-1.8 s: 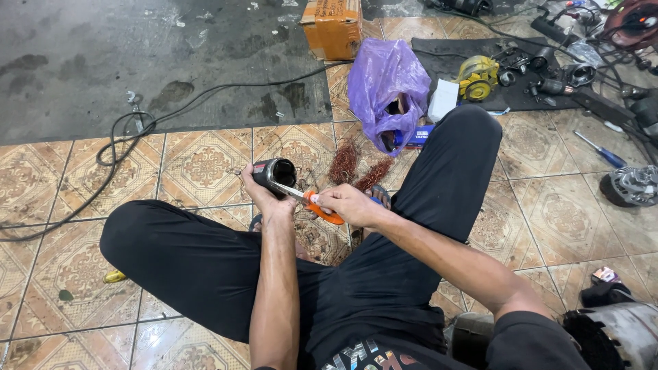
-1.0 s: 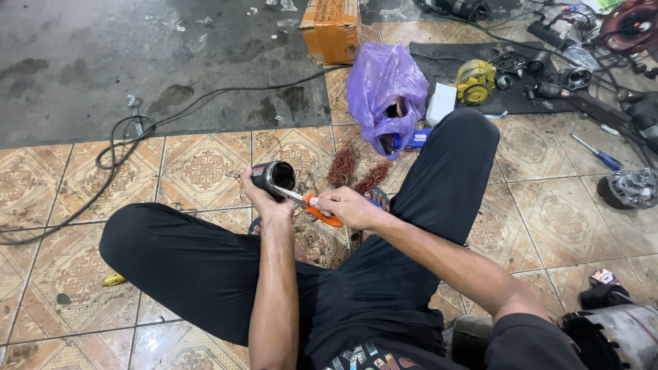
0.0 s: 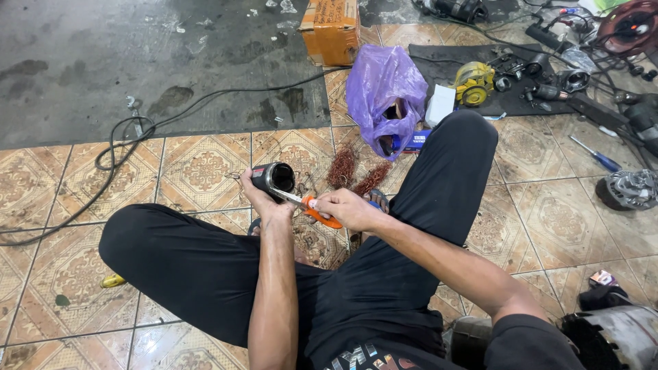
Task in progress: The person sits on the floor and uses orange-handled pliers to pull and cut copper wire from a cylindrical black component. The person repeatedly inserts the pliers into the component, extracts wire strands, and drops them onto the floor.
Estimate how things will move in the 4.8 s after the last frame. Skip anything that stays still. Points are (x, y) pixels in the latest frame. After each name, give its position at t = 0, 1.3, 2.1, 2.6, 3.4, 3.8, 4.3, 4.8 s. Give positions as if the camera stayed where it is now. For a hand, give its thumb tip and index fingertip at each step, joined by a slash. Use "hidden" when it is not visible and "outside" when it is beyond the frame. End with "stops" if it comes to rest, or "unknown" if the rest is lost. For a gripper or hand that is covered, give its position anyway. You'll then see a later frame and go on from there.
orange-handled pliers: (308, 203) (308, 207) (309, 206) (321, 201) (331, 227) stops
right hand: (317, 208)/(333, 221) (318, 212)/(334, 225) (318, 210)/(332, 223) (324, 210)/(341, 212) (332, 228)/(347, 226) (336, 233)/(351, 230) stops

